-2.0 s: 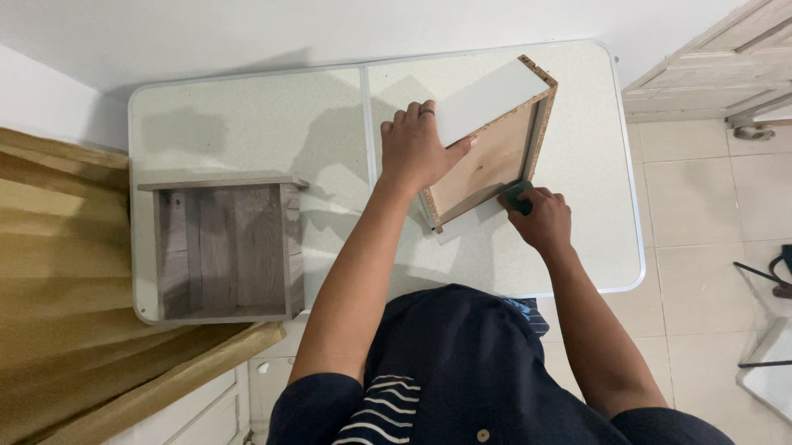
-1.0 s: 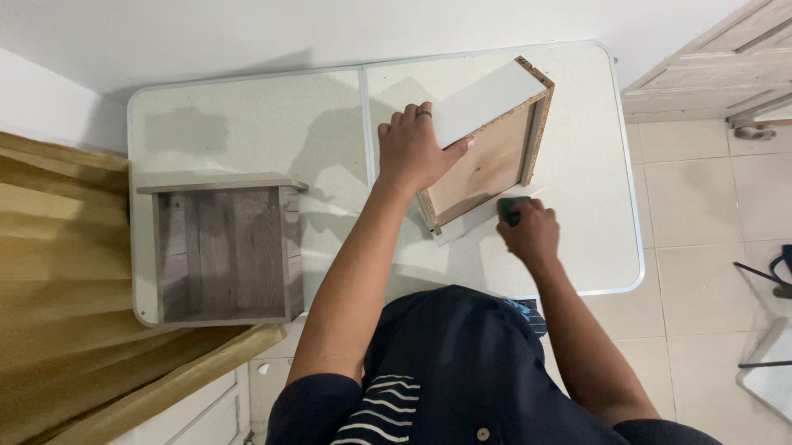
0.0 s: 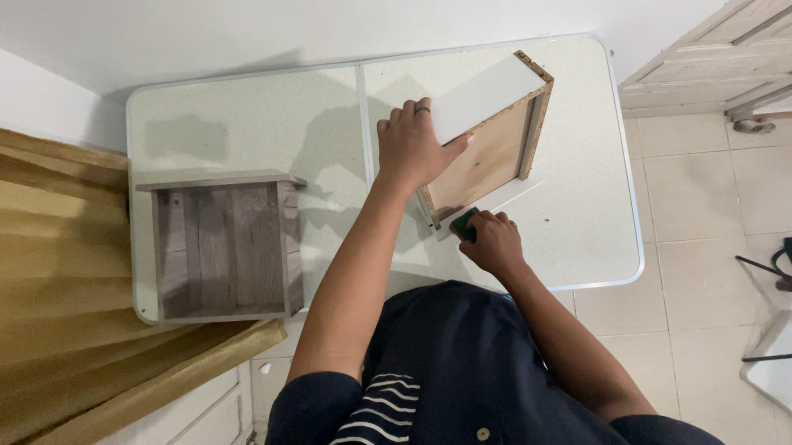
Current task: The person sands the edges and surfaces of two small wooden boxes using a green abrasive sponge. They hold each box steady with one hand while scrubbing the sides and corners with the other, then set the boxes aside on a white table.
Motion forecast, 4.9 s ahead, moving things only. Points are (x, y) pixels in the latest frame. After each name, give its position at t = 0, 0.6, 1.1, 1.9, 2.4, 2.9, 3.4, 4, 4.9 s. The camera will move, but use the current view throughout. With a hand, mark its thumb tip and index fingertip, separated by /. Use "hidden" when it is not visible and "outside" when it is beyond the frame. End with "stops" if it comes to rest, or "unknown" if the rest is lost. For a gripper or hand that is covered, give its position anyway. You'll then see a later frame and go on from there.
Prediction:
green and orange sponge: (465, 225) (456, 218) (457, 220) (468, 221) (471, 218) (495, 201) (511, 195) stops
right hand: (467, 245)/(472, 228) (458, 241)/(461, 221) (456, 244)/(458, 224) (463, 237)/(470, 228) (474, 236)/(478, 221) (490, 221)/(499, 207) (508, 216)/(512, 199) stops

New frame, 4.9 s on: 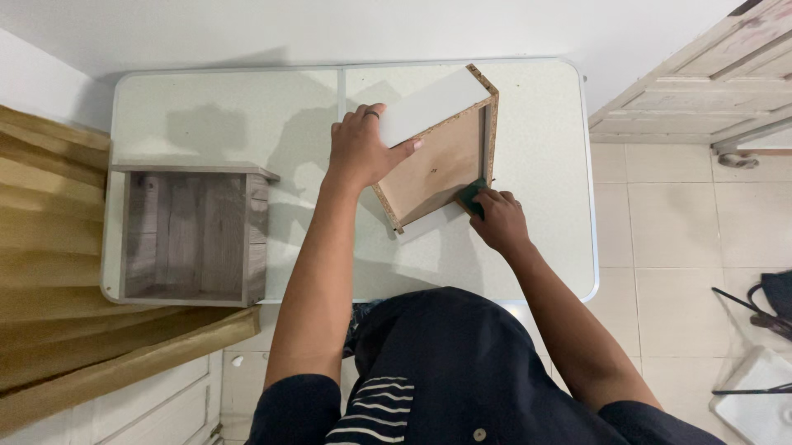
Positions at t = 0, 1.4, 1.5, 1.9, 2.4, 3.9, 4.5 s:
green and orange sponge: (471, 197) (503, 182) (506, 188) (473, 203) (462, 208) (440, 220) (420, 226)
right hand: (474, 218)/(476, 200) (497, 198)/(507, 182) (498, 204)/(511, 189) (476, 224)/(476, 204) (467, 230)/(469, 210) (441, 242)/(443, 226) (423, 248)/(422, 231)

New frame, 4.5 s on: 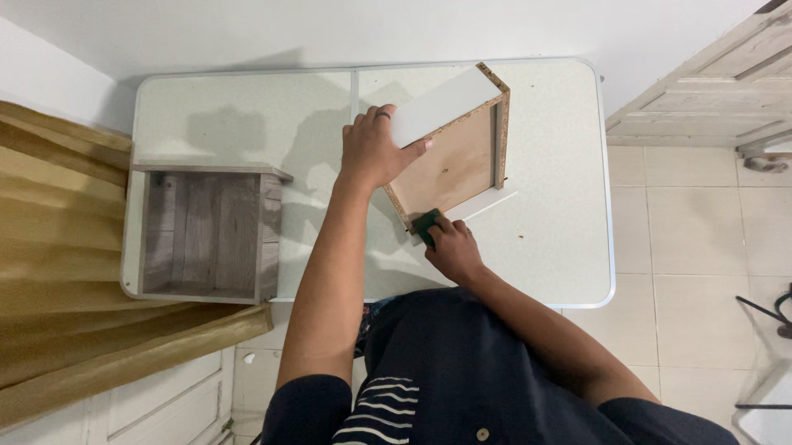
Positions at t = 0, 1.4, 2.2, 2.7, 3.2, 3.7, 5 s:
green and orange sponge: (428, 226) (490, 204) (414, 254) (422, 251) (508, 193) (513, 170) (497, 203)
right hand: (431, 248)/(430, 230) (482, 224)/(493, 210) (436, 269)/(421, 260) (442, 262)/(426, 254) (503, 213)/(515, 193) (506, 188)/(517, 170) (487, 215)/(507, 201)

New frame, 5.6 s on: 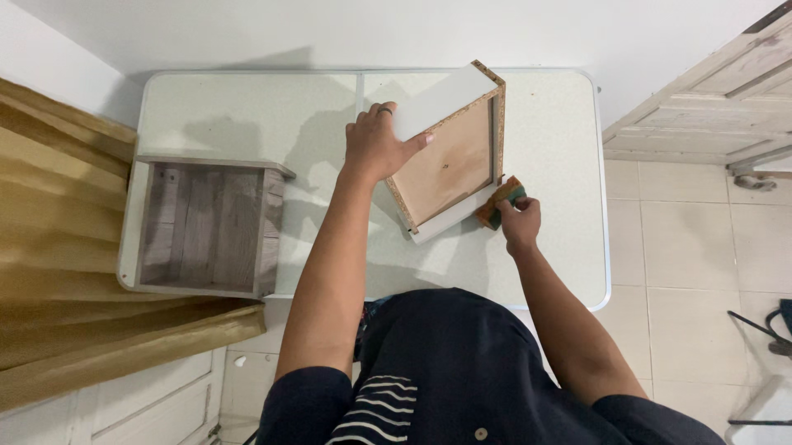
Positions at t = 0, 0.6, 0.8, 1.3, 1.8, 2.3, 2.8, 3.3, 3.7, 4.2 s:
green and orange sponge: (500, 203) (495, 207) (503, 200) (448, 224) (480, 218) (479, 218) (478, 211) (506, 192) (481, 190) (464, 207)
right hand: (500, 204)/(517, 203) (497, 203)/(508, 205) (503, 198)/(516, 200) (452, 249)/(451, 229) (473, 240)/(483, 221) (471, 238)/(486, 218) (472, 224)/(489, 210) (495, 213)/(508, 194) (482, 214)/(482, 195) (470, 230)/(469, 209)

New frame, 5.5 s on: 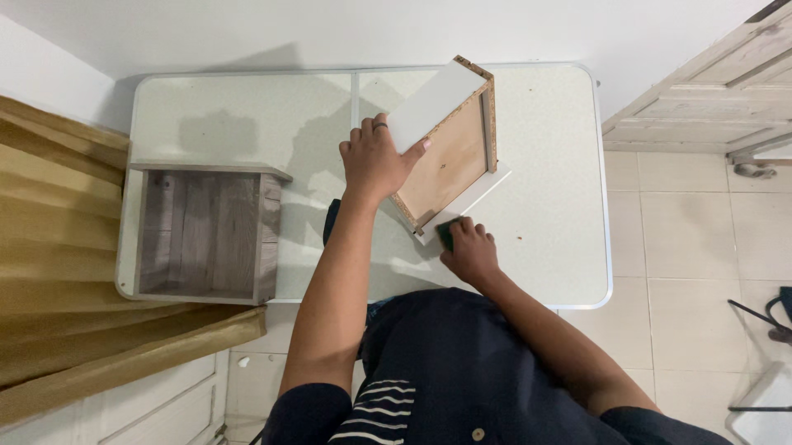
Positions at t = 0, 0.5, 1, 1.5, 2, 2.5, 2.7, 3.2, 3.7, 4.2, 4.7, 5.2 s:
white wooden drawer: (438, 147) (438, 146) (463, 155) (481, 183) (473, 199) (457, 205) (454, 205) (459, 195) (467, 156) (448, 140) (455, 135) (449, 132)
green and orange sponge: (450, 234) (481, 221) (506, 227) (564, 213) (560, 225) (528, 236) (523, 228) (533, 203) (543, 128) (464, 113) (473, 120) (487, 134)
left hand: (428, 146)/(381, 118) (428, 147)/(381, 117) (441, 200)/(419, 139) (451, 221)/(457, 168) (449, 272)/(457, 219) (424, 266)/(433, 244) (424, 270)/(428, 250) (440, 265)/(437, 254) (457, 247)/(460, 237) (506, 219)/(491, 215) (434, 157)/(445, 153) (425, 127)/(427, 124)
right hand: (447, 257)/(453, 229) (481, 234)/(489, 216) (526, 226)/(503, 210) (585, 212)/(565, 190) (569, 207)/(539, 206) (528, 199)/(506, 212) (518, 205)/(505, 211) (514, 205)/(532, 198) (509, 155)/(562, 108) (466, 170)/(467, 73) (485, 177)/(464, 93) (482, 168)/(495, 96)

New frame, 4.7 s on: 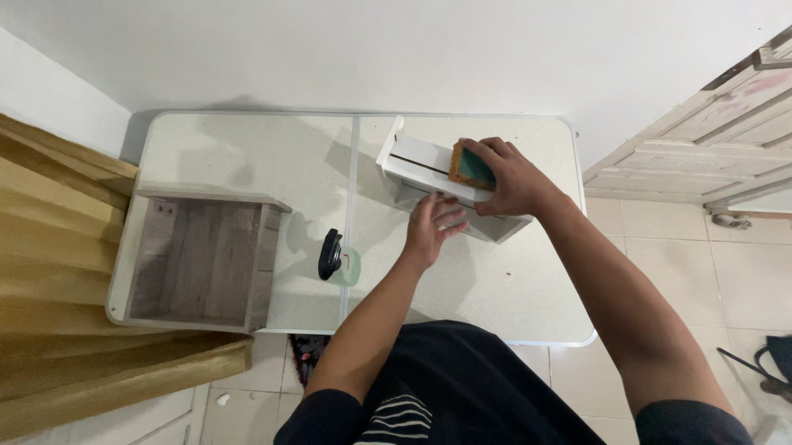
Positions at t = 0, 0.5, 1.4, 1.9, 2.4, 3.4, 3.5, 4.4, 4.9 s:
white wooden drawer: (452, 177) (446, 174) (436, 140) (435, 128) (427, 124) stops
green and orange sponge: (471, 164) (484, 176) (522, 125) (472, 116) (460, 123) (341, 191) (324, 195) (249, 218) (255, 243)
left hand: (435, 196)/(445, 193) (427, 170)/(428, 166) (414, 129)/(409, 126) (412, 113)/(409, 110) (420, 113)/(421, 125) (301, 196)/(288, 176) (284, 202)/(272, 182) (198, 242)/(185, 223) (174, 273)/(179, 256)
right hand: (483, 215)/(463, 141) (480, 207)/(490, 144) (495, 132)/(517, 116) (464, 139)/(488, 101) (463, 147)/(479, 101) (350, 211)/(350, 162) (333, 216)/(332, 166) (257, 243)/(259, 197) (248, 264)/(270, 229)

